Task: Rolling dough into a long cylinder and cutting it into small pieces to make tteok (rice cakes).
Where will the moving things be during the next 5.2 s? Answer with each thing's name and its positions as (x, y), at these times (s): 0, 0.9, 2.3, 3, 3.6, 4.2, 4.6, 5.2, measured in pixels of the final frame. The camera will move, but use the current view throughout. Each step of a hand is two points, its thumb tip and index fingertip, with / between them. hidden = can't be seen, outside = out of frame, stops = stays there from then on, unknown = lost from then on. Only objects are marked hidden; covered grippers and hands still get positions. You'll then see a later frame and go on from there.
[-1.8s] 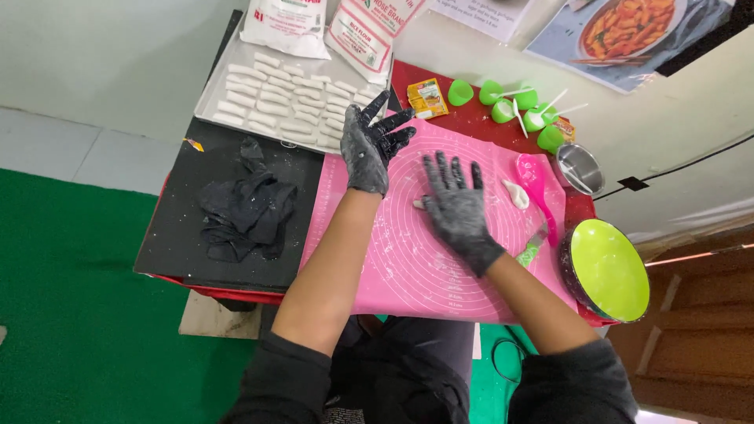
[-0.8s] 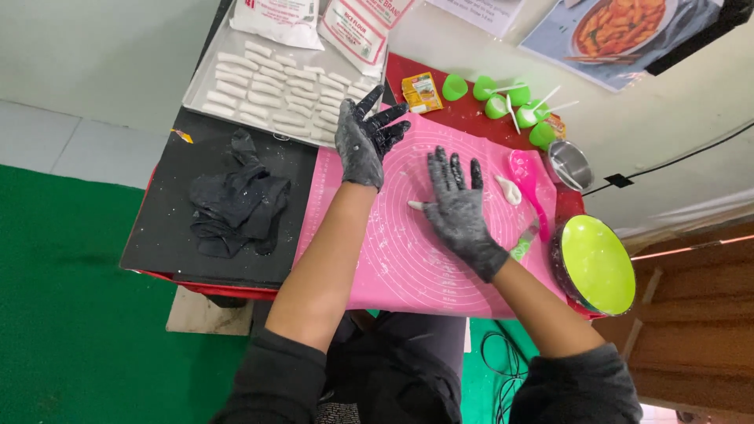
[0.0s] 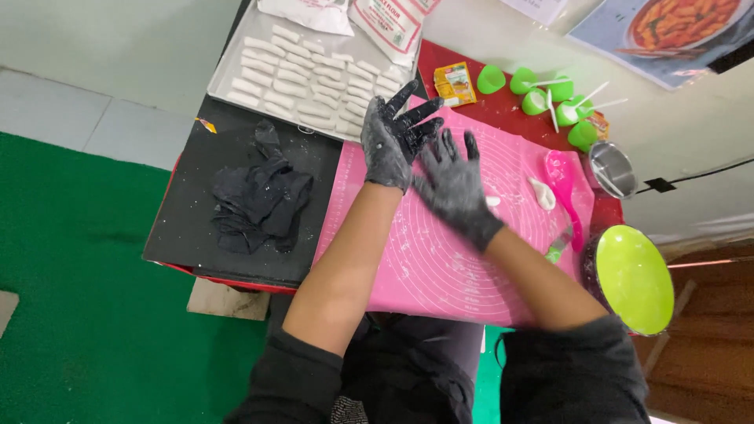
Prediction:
long white dough rope: (469, 198) (459, 178) (455, 171) (455, 177) (460, 170) stops
green-handled knife: (557, 246) (557, 246) (557, 246) (557, 246) (557, 246) (557, 246) (544, 260) (548, 245)
left hand: (376, 94)/(410, 83) (368, 101)/(406, 87) (362, 98)/(400, 85) (363, 97)/(402, 84) (361, 94)/(400, 81) (354, 86)/(398, 76) (371, 84)/(394, 70) (437, 58)/(451, 46)
right hand: (411, 179)/(415, 143) (509, 91)/(492, 76) (455, 138)/(459, 107) (462, 162)/(473, 126) (488, 124)/(486, 102) (550, 235)/(555, 231) (531, 244)/(544, 243) (532, 247)/(558, 227)

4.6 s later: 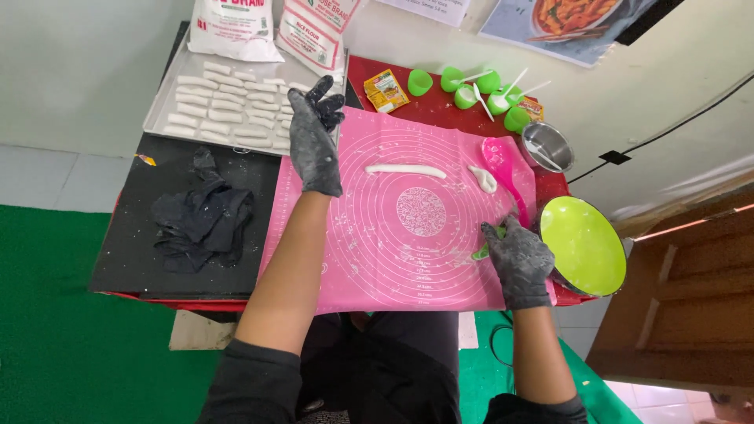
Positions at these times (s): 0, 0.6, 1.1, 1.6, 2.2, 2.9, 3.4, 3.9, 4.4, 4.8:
green-handled knife: (495, 239) (504, 224) (495, 185) (440, 192) (420, 226) stops
left hand: (299, 101)/(320, 86) (329, 67)/(348, 55) (366, 151)/(378, 132) (357, 169)/(361, 142) (363, 160)/(367, 131) (360, 158)/(365, 129) (352, 149)/(356, 121) (357, 159)/(358, 131) (361, 168)/(360, 140) (361, 165)/(358, 137)
right hand: (485, 227)/(499, 225) (484, 229)/(508, 207) (473, 201)/(484, 174) (438, 211)/(430, 188) (415, 151)/(414, 123) (380, 160)/(379, 124) (411, 125)/(403, 96) (441, 149)/(447, 110) (424, 163)/(431, 130) (405, 137)/(400, 104)

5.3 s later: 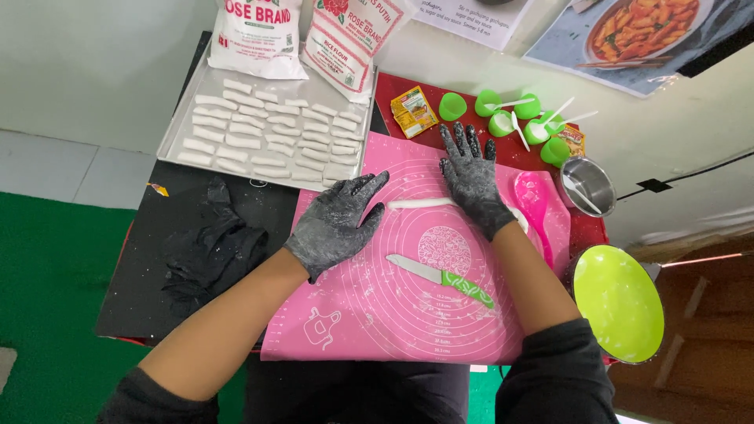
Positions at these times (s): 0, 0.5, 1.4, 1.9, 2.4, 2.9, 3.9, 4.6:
green-handled knife: (442, 277) (442, 277) (442, 277) (442, 277) (442, 277) (442, 277) (449, 247) (431, 249)
left hand: (386, 210)/(385, 180) (389, 212)/(388, 180) (393, 215)/(391, 184) (391, 216)/(391, 183) (392, 216)/(390, 184) (391, 222)/(392, 187) (389, 240)/(392, 191) (401, 258)/(385, 201)
right hand: (443, 161)/(442, 129) (460, 192)/(447, 158) (471, 221)/(474, 196) (469, 227)/(473, 197) (484, 231)/(476, 199) (473, 261)/(478, 233) (445, 268)/(459, 279) (427, 267)/(438, 274)

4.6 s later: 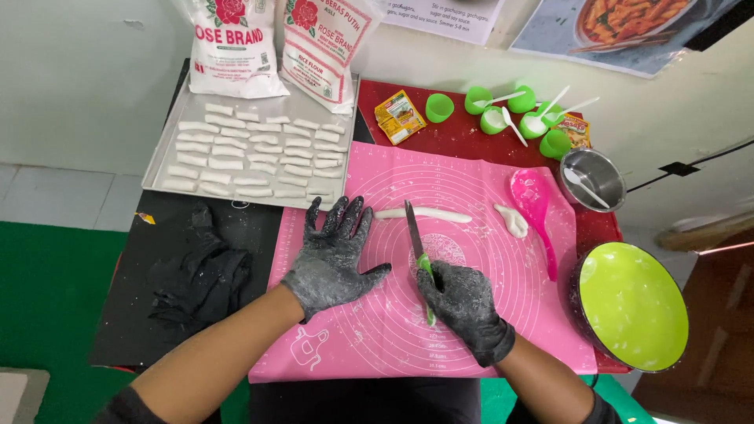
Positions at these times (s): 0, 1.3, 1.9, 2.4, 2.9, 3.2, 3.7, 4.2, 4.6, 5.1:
green-handled knife: (422, 258) (419, 260) (419, 259) (419, 259) (420, 261) (420, 260) (424, 257) (432, 252) (441, 248) (440, 248)
left hand: (388, 270)/(369, 212) (383, 270)/(365, 214) (382, 269)/(366, 213) (384, 269)/(367, 214) (387, 254)/(369, 202) (395, 252)/(382, 201) (396, 242)/(385, 195) (399, 235)/(396, 201) stops
right hand: (418, 277)/(431, 283) (418, 277)/(429, 285) (418, 279)/(429, 285) (415, 279)/(429, 287) (414, 276)/(428, 287) (416, 272)/(427, 280) (424, 272)/(432, 276) (431, 268)/(438, 269) (439, 262)/(444, 266) (441, 262)/(448, 268)

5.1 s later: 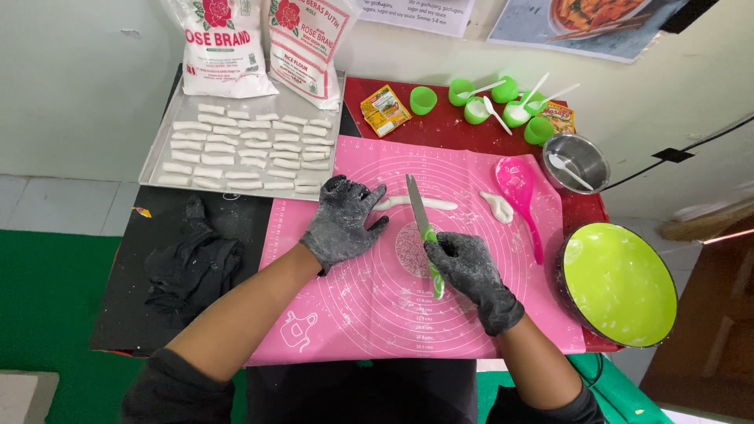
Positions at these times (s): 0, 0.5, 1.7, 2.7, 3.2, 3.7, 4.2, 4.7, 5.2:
green-handled knife: (426, 234) (428, 233) (429, 232) (430, 231) (429, 231) (429, 231) (429, 232) (422, 240) (414, 247)
small white dough piece: (382, 206) (381, 212) (379, 211) (376, 209) (380, 209) (379, 206) (376, 204) (375, 198) (365, 187)
left hand: (386, 221)/(385, 192) (385, 224)/(386, 204) (386, 223)/(380, 197) (388, 215)/(382, 207) (392, 218)/(381, 209) (388, 211)/(377, 204) (388, 207)/(379, 202) (386, 199)/(379, 196) (370, 174)/(369, 176)
right hand: (426, 247)/(434, 254) (426, 246)/(434, 253) (427, 246)/(433, 251) (429, 249)/(436, 254) (428, 248)/(434, 253) (429, 250)/(435, 251) (428, 249)/(433, 253) (421, 255)/(428, 258) (415, 261)/(423, 264)

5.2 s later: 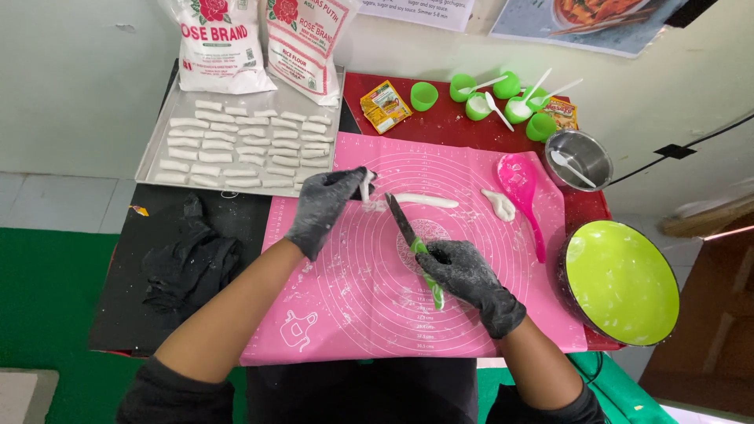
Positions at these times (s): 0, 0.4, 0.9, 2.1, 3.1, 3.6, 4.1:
green-handled knife: (416, 245) (403, 268) (386, 280) stops
small white dough piece: (366, 185) (372, 191) (391, 225) (415, 230) (428, 227) (418, 231) (431, 232)
left hand: (372, 172)/(371, 174) (362, 168)/(374, 181) (381, 188)/(391, 211) (392, 210)/(413, 204) (389, 211)/(420, 218) (383, 226)/(402, 223) (353, 190)/(375, 180)
right hand: (417, 259)/(424, 262) (409, 283)/(422, 281) (418, 251)/(423, 234) (421, 238)/(424, 217) (423, 222)/(429, 194) (414, 237)/(422, 216) (424, 232)/(421, 226)

